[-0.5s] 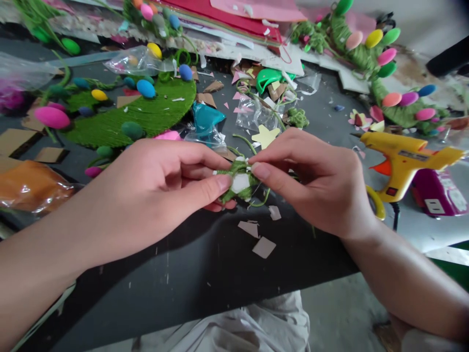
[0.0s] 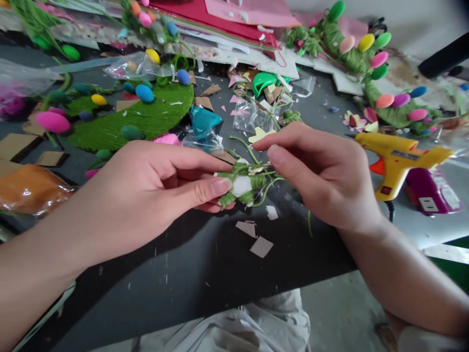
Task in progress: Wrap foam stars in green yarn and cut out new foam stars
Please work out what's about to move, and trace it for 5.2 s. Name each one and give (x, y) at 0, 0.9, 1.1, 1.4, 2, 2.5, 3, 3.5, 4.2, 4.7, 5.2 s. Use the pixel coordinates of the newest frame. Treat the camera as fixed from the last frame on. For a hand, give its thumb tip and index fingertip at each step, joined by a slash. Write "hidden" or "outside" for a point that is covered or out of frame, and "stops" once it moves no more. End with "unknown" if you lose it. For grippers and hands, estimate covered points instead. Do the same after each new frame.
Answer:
foam star wrapped in green yarn: (241, 184) (238, 188) (237, 186) (235, 184) (233, 182) (239, 180) (238, 177) (234, 170) (233, 167) (230, 163) (235, 163)
left hand: (233, 180)/(229, 176) (235, 180)/(232, 178) (233, 178)/(233, 173) (231, 176)/(230, 165) (229, 178)/(224, 163) (230, 179)/(226, 163) (226, 178)/(222, 168) (229, 171)/(219, 167) (232, 168)/(221, 162) (231, 161)/(219, 156) (230, 164)/(220, 158)
right hand: (265, 156)/(254, 152) (255, 203)/(230, 180) (251, 211)/(228, 189) (252, 214)/(226, 176) (245, 220)/(221, 175) (256, 188)/(242, 149) (257, 186)/(249, 144) (264, 170)/(245, 167) (259, 172)/(234, 169) (256, 180)/(227, 159) (250, 173)/(246, 147)

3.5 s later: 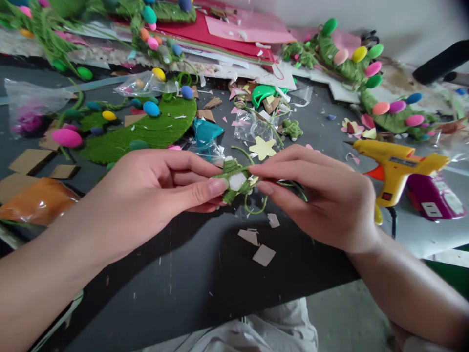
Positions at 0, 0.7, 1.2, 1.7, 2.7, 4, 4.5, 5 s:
foam star wrapped in green yarn: (236, 181) (235, 178) (233, 175) (237, 174) (243, 199) (238, 187) (239, 190) (240, 195)
left hand: (232, 182)/(222, 178) (234, 179)/(223, 173) (233, 173)/(221, 168) (232, 176)/(222, 169) (238, 200)/(242, 183) (239, 198)/(241, 185) (240, 203)/(244, 191) (238, 205)/(243, 192)
right hand: (264, 181)/(246, 179) (260, 183)/(236, 180) (257, 191)/(229, 172) (251, 184)/(247, 159) (244, 184)/(251, 204) (238, 189)/(240, 181) (239, 183)/(237, 179) (238, 187)/(242, 192)

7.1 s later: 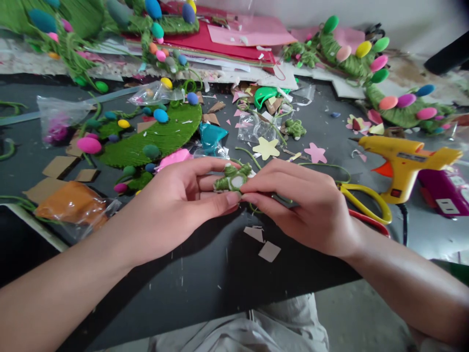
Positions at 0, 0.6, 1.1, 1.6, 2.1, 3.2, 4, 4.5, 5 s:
left hand: (249, 197)/(246, 172) (246, 191)/(236, 172) (245, 195)/(234, 174) (237, 196)/(233, 173) unknown
right hand: (249, 195)/(241, 195) (257, 179)/(246, 184) (254, 189)/(237, 190) (248, 206)/(232, 180) (258, 186)/(236, 160) (257, 182)/(247, 187) (255, 193)/(235, 176) (251, 196)/(232, 176) (252, 187)/(243, 155)

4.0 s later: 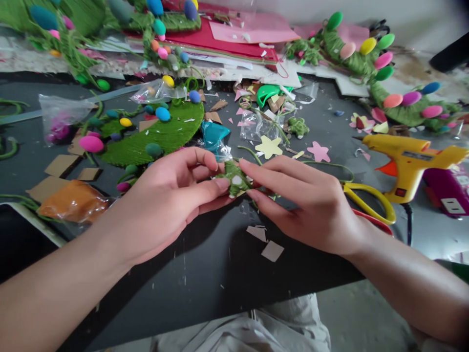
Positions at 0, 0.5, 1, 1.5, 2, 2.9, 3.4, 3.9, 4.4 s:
foam star wrapped in green yarn: (235, 179) (233, 176) (237, 175) (242, 188) (237, 179) (232, 177) (232, 172) (237, 183) (237, 185)
left hand: (236, 177)/(219, 174) (237, 180)/(220, 174) (234, 178)/(221, 164) (249, 195)/(246, 174) (246, 188)/(240, 173) (244, 175)/(238, 170) (235, 171)/(229, 161) (249, 192)/(239, 168) (243, 188)/(240, 175)
right hand: (258, 192)/(238, 175) (253, 195)/(235, 175) (255, 186)/(246, 154) (257, 181)/(250, 164) (259, 185)/(240, 188) (263, 188)/(236, 177) (260, 180)/(252, 184) (257, 185)/(246, 188) (253, 191)/(245, 194)

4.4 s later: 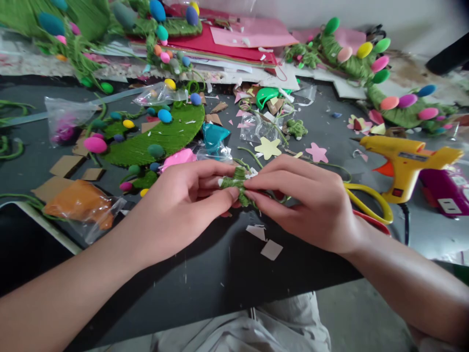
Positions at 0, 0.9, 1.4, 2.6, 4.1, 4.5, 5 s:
foam star wrapped in green yarn: (237, 185) (237, 180) (236, 181) (236, 178) (227, 176) (221, 169) (219, 163)
scissors with red and yellow handles: (358, 206) (358, 206) (358, 206) (358, 206) (358, 206) (358, 206) (345, 197)
left hand: (243, 187)/(239, 174) (240, 195)/(238, 170) (243, 188)/(237, 174) (249, 193)/(238, 170) (228, 186)/(227, 172) (215, 177)/(220, 163) (216, 176)/(213, 159)
right hand: (252, 190)/(245, 193) (255, 195)/(240, 194) (251, 200)/(246, 186) (258, 188)/(245, 190) (283, 168)/(281, 169) (354, 195)/(349, 177) (360, 221)/(362, 208)

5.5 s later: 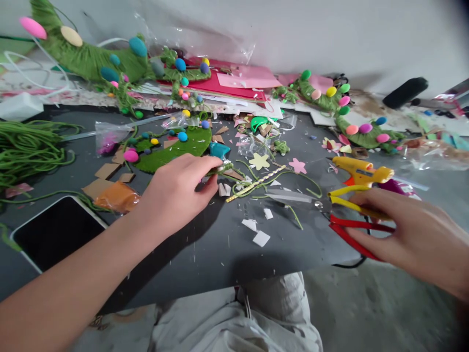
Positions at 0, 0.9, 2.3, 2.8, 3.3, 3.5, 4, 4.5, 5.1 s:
foam star wrapped in green yarn: (224, 168) (224, 178) (230, 179) stops
scissors with red and yellow handles: (329, 207) (289, 197) (270, 176) stops
yellow hot glue gun: (361, 173) (361, 173) (361, 173) (361, 173) (351, 182) (306, 184) (291, 190) stops
left hand: (213, 176)/(222, 169) (215, 183)/(224, 175) (235, 186)/(225, 171) (233, 182)/(224, 171) (232, 182)/(224, 171) (232, 180)/(221, 169) (231, 183)/(222, 171) (231, 183)/(223, 171) (229, 187)/(222, 172)
right hand: (343, 224)/(345, 210) (308, 206)/(323, 206) (252, 184)/(240, 183) (363, 196)/(373, 202) (316, 193)/(307, 190) (282, 201)/(284, 204) (273, 203)/(280, 210) stops

